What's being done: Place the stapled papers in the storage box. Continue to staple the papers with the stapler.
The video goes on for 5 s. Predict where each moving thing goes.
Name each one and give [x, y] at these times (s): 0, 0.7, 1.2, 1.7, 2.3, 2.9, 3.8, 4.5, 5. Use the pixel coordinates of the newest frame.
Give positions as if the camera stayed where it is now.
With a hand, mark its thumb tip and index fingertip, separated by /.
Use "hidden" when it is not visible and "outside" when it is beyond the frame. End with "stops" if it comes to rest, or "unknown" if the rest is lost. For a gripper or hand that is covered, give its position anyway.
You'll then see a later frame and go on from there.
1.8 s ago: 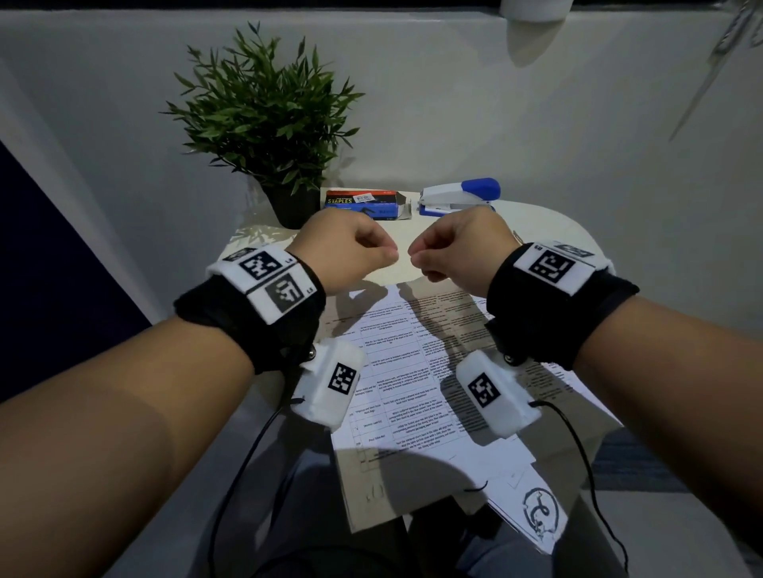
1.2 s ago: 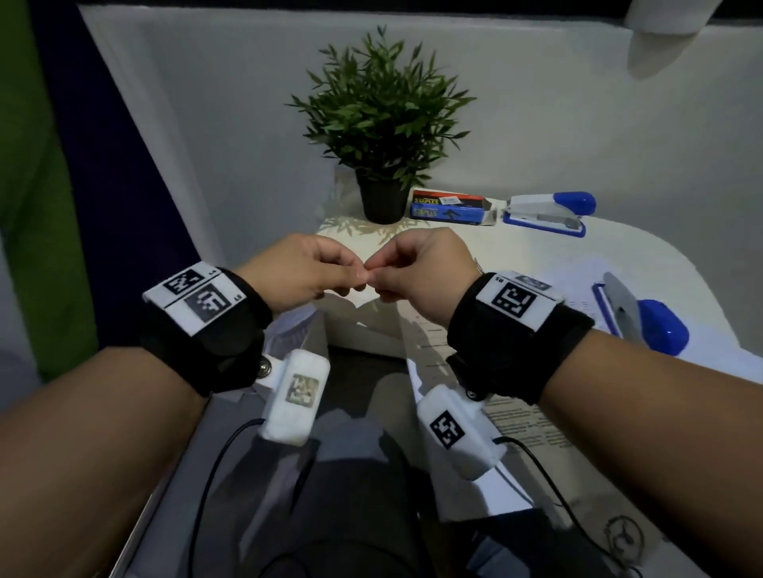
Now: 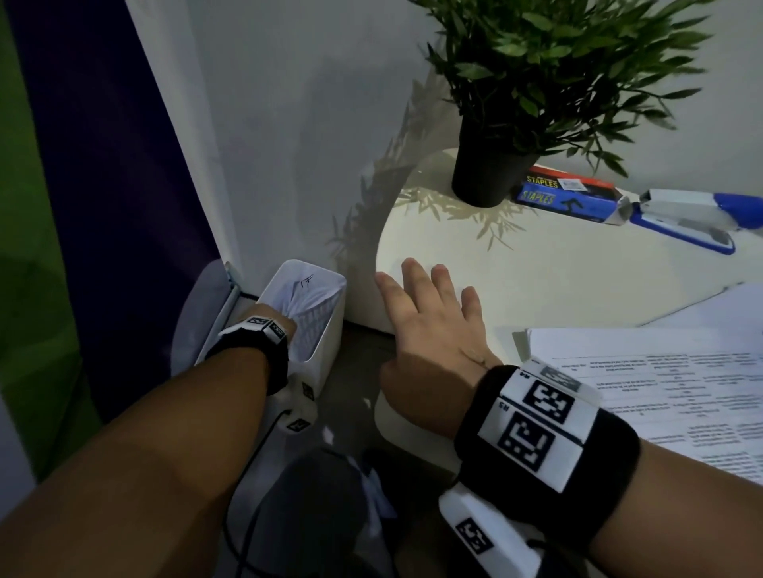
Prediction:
blue and white stapler: outside outside outside [762, 384] outside [738, 265] outside [710, 353] [709, 355]
printed paper set: [674, 393] [674, 393] [674, 393] [671, 478] [674, 474] [729, 521] [691, 498] [678, 474] [657, 469]
left hand: [290, 316]/[263, 314] [283, 294]/[291, 290] [690, 356]/[637, 315] [631, 381]/[610, 325] [652, 354]/[624, 341] [722, 355]/[713, 387] [697, 374]/[676, 343] [639, 389]/[633, 405] [593, 413]/[615, 419]
right hand: [378, 366]/[378, 259] [382, 361]/[367, 266] outside outside outside outside outside outside outside

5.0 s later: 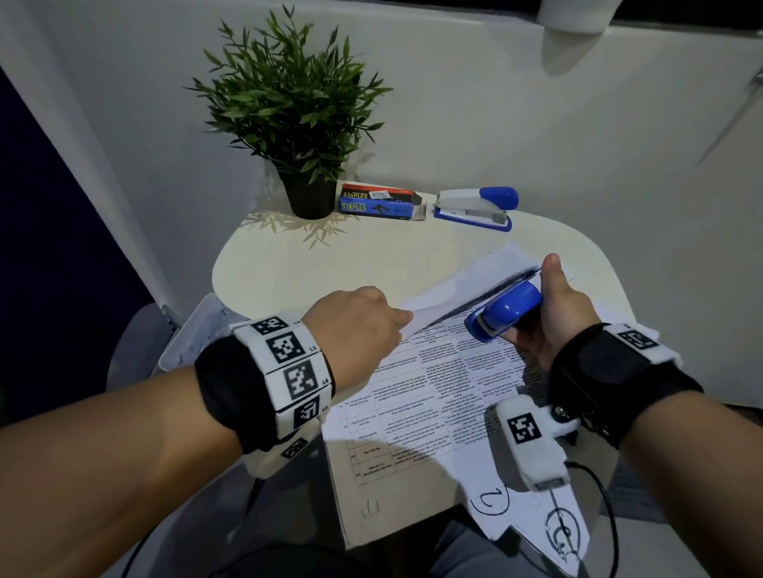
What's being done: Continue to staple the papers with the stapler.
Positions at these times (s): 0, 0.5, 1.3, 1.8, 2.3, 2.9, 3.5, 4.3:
blue and white stapler: [505, 309] [504, 310] [518, 302] [417, 198] [414, 226] [420, 224] [481, 312] [479, 317]
printed paper set: [423, 387] [421, 390] [412, 389] [404, 372] [400, 365] [406, 369] [396, 352] [404, 349]
left hand: [374, 353]/[387, 354] [377, 355]/[383, 356] [337, 301]/[363, 277] [390, 275]/[381, 261] [415, 290]/[396, 248] [437, 296]/[410, 256] [353, 282]/[373, 277] [336, 311]/[349, 274]
right hand: [545, 255]/[509, 279] [545, 254]/[513, 282] [542, 241]/[499, 263] [435, 125]/[444, 151] [448, 143]/[430, 189] [446, 137]/[424, 191] [502, 219]/[477, 262] [480, 275]/[475, 282]

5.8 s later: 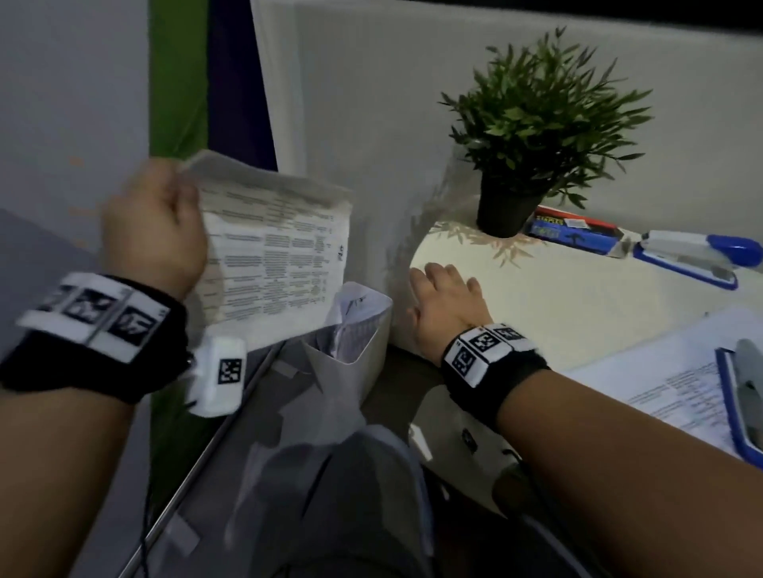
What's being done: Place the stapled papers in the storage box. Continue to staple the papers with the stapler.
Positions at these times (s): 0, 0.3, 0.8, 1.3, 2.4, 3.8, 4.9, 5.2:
blue and white stapler: [744, 399] hidden hidden hidden hidden outside outside outside
printed paper set: [268, 254] [332, 315] [328, 303] [333, 317] [360, 320] hidden hidden hidden
printed paper set marked with a circled 2: [668, 393] [668, 393] [668, 393] [668, 393] [668, 393] [677, 447] [610, 432] [631, 434]
left hand: [171, 179]/[177, 194] [278, 283]/[290, 276] [282, 296]/[291, 282] [298, 300]/[306, 290] [345, 324]/[348, 309] [633, 424]/[614, 378] [587, 320]/[564, 282] [577, 388]/[522, 420]
right hand: [408, 303]/[412, 269] [404, 305]/[412, 272] [394, 303]/[413, 268] [390, 304]/[412, 268] [385, 307]/[412, 270] outside outside outside

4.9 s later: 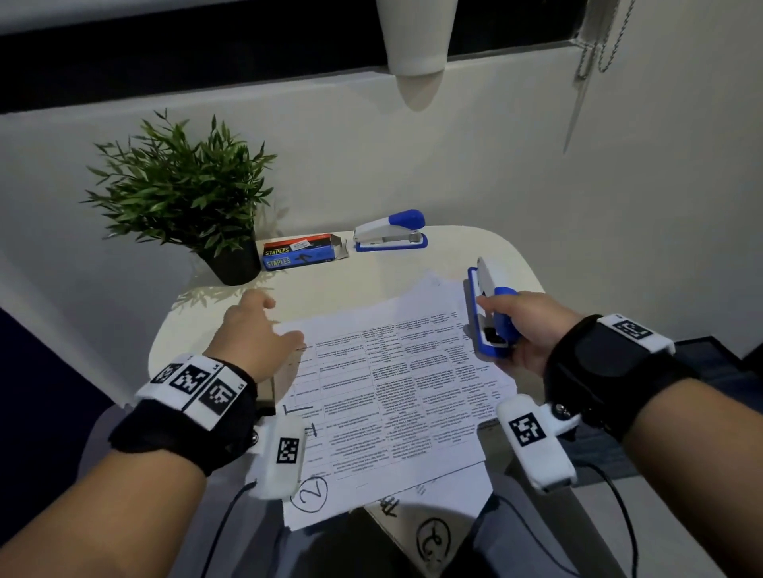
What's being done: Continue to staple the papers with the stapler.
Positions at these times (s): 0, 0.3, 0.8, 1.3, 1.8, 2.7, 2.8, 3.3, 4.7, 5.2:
blue and white stapler: [490, 311] [488, 300] [486, 298] [462, 307] [455, 313] [464, 309] [464, 309] [463, 309] [481, 282] [471, 304]
printed paper set marked with a circled 2: [387, 399] [387, 396] [383, 341] [374, 324] [379, 349] [377, 346] [377, 343] [382, 348] [379, 363] [384, 331]
left hand: [300, 330]/[276, 307] [303, 393]/[270, 448] [302, 381]/[314, 371] [278, 307]/[265, 317] [290, 374]/[278, 374] [300, 361]/[301, 359] [302, 357]/[304, 354] [312, 355]/[299, 336] [305, 461]/[326, 442] [310, 327]/[314, 311]
right hand: [476, 306]/[484, 311] [469, 286]/[485, 300] [472, 286]/[485, 300] [455, 279]/[451, 332] [453, 282]/[468, 327] [463, 283]/[461, 313] [461, 282]/[462, 313] [456, 276]/[457, 314] [476, 260]/[457, 269] [465, 301]/[448, 298]

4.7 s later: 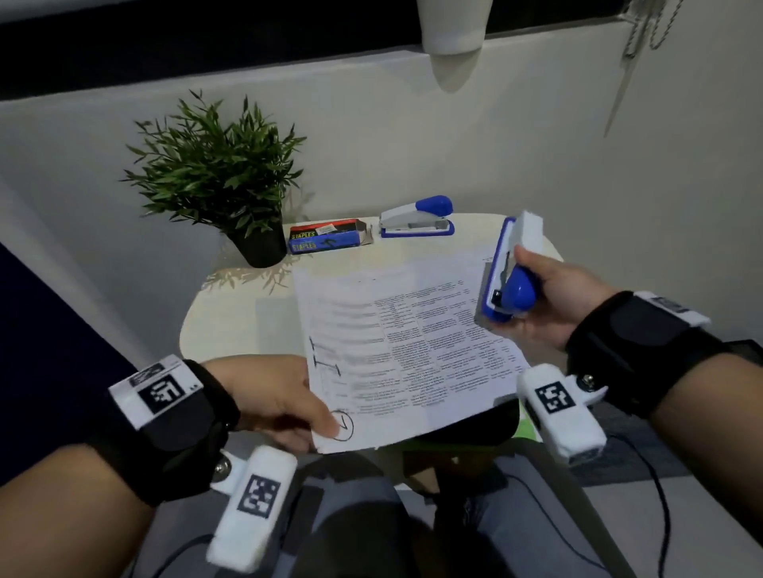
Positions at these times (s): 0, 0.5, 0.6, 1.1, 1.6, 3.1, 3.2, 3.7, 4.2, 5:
blue and white stapler: [513, 271] [501, 293] [524, 270] [503, 169] [469, 195] [480, 263] [480, 262] [476, 299] [474, 349] [403, 201]
printed paper set marked with a circled 2: [405, 348] [409, 317] [412, 312] [422, 318] [409, 315] [420, 321] [419, 322] [416, 337] [416, 373] [411, 357]
left hand: [330, 440]/[351, 424] [336, 310]/[340, 294] [336, 315]/[344, 288] [339, 343]/[344, 317] [338, 342]/[340, 314] [338, 343]/[339, 319] [334, 340]/[315, 314] [339, 265]/[336, 219] [342, 317]/[368, 311] [337, 254]/[343, 242]
right hand: [508, 248]/[487, 257] [495, 289]/[476, 286] [518, 268]/[485, 262] [495, 151]/[512, 146] [470, 135]/[463, 174] [470, 273]/[486, 267] [458, 275]/[482, 268] [481, 318]/[482, 278] [480, 359]/[470, 320] [380, 182]/[395, 177]

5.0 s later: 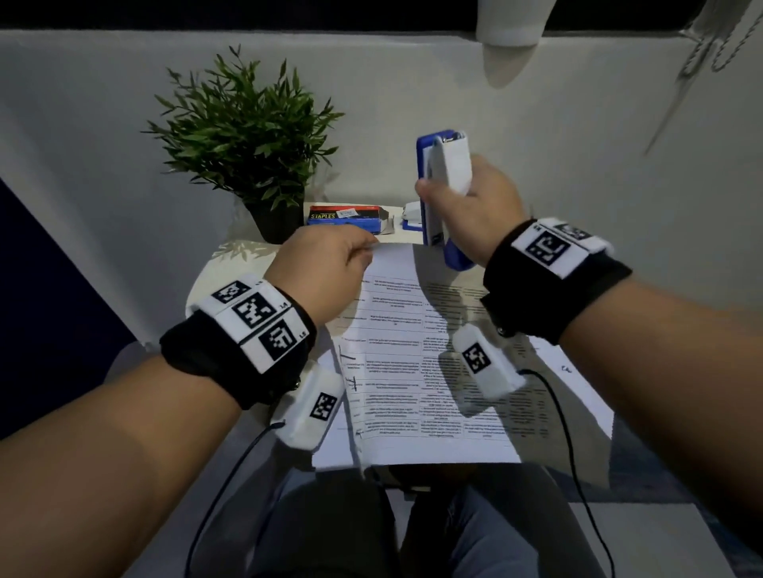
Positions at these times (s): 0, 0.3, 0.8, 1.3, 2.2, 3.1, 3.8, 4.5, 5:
blue and white stapler: [442, 194] [445, 210] [476, 201] [497, 314] [499, 335] [526, 340] [469, 164] [384, 196] [398, 203]
printed paper set marked with a circled 2: [429, 358] [428, 353] [432, 359] [409, 328] [424, 332] [435, 329] [418, 335] [391, 325] [392, 329]
left hand: [367, 241]/[373, 229] [376, 241]/[385, 227] [379, 254]/[392, 249] [336, 235]/[346, 229] [379, 360]/[385, 351] [378, 357]/[381, 350] [354, 241]/[356, 225] [386, 249]/[362, 216] [392, 265]/[378, 242]
right hand: [423, 170]/[437, 168] [437, 149]/[437, 198] [481, 119]/[463, 183] [466, 283]/[479, 295] [482, 262]/[467, 272] [505, 318]/[528, 336] [474, 102]/[455, 149] [382, 143]/[369, 190] [392, 148]/[370, 197]

